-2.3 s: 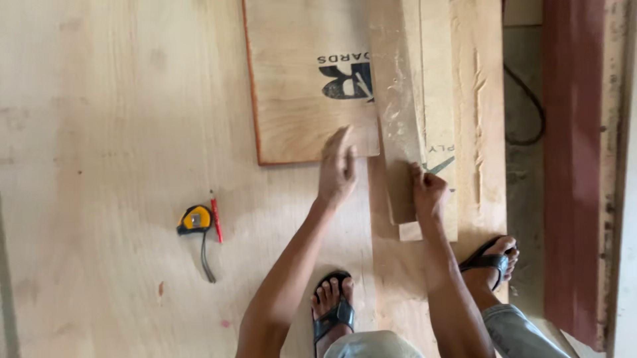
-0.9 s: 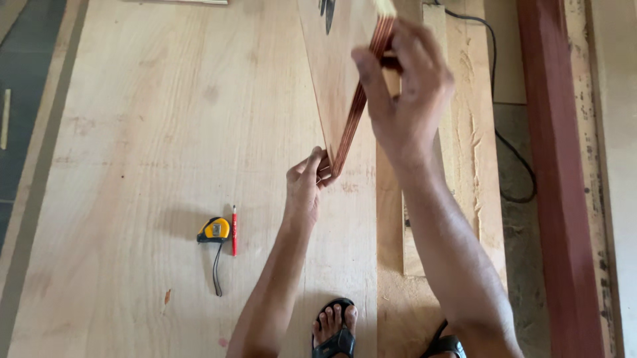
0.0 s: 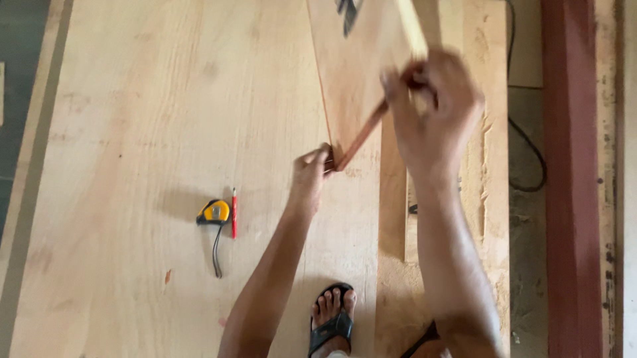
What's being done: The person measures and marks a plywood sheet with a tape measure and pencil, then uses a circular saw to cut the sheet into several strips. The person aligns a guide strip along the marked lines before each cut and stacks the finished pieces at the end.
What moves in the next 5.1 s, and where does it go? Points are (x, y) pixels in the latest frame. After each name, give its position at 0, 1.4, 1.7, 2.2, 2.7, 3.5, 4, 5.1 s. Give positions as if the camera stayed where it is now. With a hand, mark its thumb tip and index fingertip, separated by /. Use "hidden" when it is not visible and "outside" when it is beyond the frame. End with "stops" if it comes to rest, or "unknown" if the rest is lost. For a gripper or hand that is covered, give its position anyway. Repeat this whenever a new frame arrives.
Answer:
wide plywood panel with orange edge: (363, 65) (360, 98) (327, 103) (326, 134) stops
long gray-brown guide strip: (428, 25) (428, 25) (428, 25) (428, 25) (428, 25) (428, 25) (420, 116) (142, 143)
left hand: (325, 145)/(332, 146) (296, 154)/(308, 160) (265, 167)/(276, 169) (282, 166)/(282, 154) (394, 199)/(405, 176) (361, 181)/(364, 173) (357, 181)/(363, 177) (81, 244)/(102, 239)
right hand: (393, 67)/(404, 69) (413, 168)/(408, 162) (379, 182)/(374, 174) (380, 175)/(384, 164) (401, 176)/(363, 155) (412, 181)/(453, 168) (400, 180)/(432, 163) (385, 177)/(388, 171)

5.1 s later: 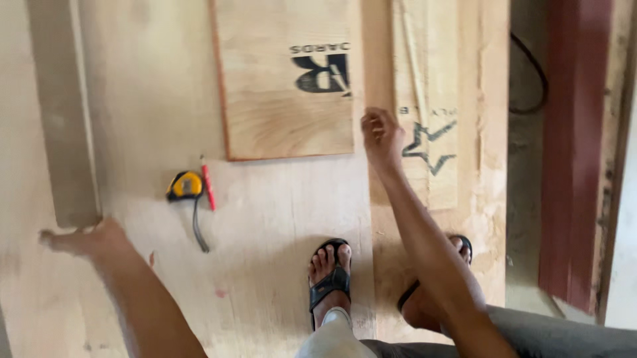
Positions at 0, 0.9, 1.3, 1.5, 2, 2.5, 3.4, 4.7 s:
long gray-brown guide strip: (65, 114) (92, 144) stops
plywood strip printed "& B": (410, 99) (410, 99) (399, 112) (401, 119) (393, 102) (370, 99) (265, 98) (271, 101)
plywood strip printed "PLY": (443, 99) (443, 99) (460, 110) (474, 125) (460, 107) (435, 108) (321, 90) (331, 95)
left hand: (42, 234)/(69, 222) (395, 156)/(395, 153) (402, 159)/(390, 160) (411, 160)/(410, 162) (408, 163)/(385, 147) (370, 136)/(366, 144) (262, 119)/(234, 107) (284, 167)/(266, 128)
right hand: (366, 120)/(368, 111) (422, 136)/(459, 122) (427, 145)/(451, 144) (432, 161)/(441, 158) (425, 157)/(436, 148) (423, 154)/(424, 166) (341, 116)/(353, 100) (333, 164)/(330, 131)

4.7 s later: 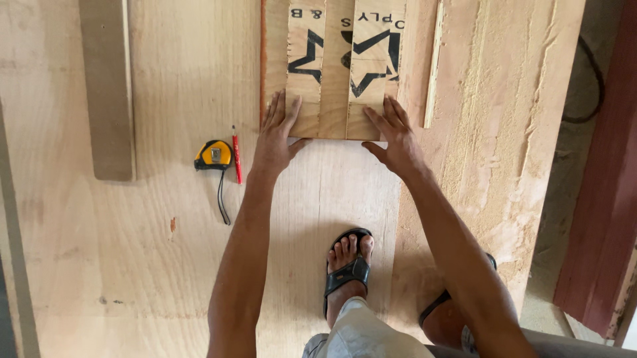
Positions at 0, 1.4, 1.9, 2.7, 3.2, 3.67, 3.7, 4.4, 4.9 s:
wide plywood panel with orange edge: (335, 70) (337, 66) (359, 61) (389, 41) (436, 3) (443, 26) (445, 22) outside outside
plywood strip printed "& B": (306, 65) (307, 65) (332, 61) (351, 24) (397, 10) (411, 38) (413, 35) (489, 16) outside
plywood strip printed "PLY": (374, 65) (378, 66) (400, 57) (422, 34) (502, 24) (480, 10) (482, 6) (550, 2) outside
left hand: (311, 139)/(298, 93) (283, 112)/(262, 104) (308, 122)/(291, 117) (350, 117)/(324, 112) (391, 127)/(380, 133) (350, 29)/(350, 37) (348, 31)/(347, 39) (424, 51)/(419, 58) (439, 37)/(435, 41)
right hand: (362, 143)/(365, 106) (404, 118)/(411, 105) (404, 101)/(424, 111) (476, 143)/(435, 128) (516, 156)/(502, 158) (555, 173)/(529, 186) (550, 172)/(525, 186) (558, 197)/(529, 216) (559, 196)/(534, 210)

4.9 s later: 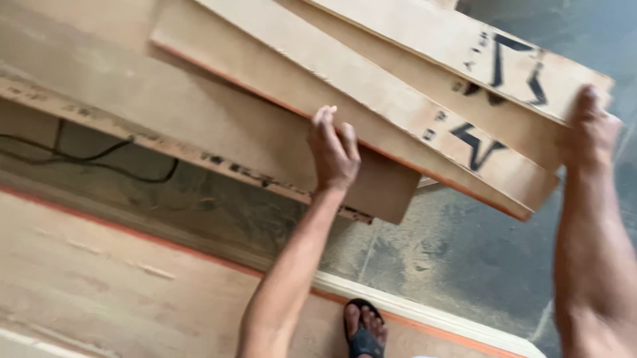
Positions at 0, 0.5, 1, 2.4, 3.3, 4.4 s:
wide plywood panel with orange edge: (383, 75) (443, 55) (516, 6) outside stops
plywood strip printed "& B": (373, 92) (379, 58) (407, 37) outside stops
plywood strip printed "PLY": (453, 45) (537, 16) hidden hidden hidden hidden
left hand: (341, 124)/(331, 114) (385, 148)/(362, 119) (392, 121)/(357, 95) (395, 21)/outside outside outside
right hand: (593, 87)/(571, 107) (593, 94)/(576, 95) (547, 130)/(536, 121) outside outside outside

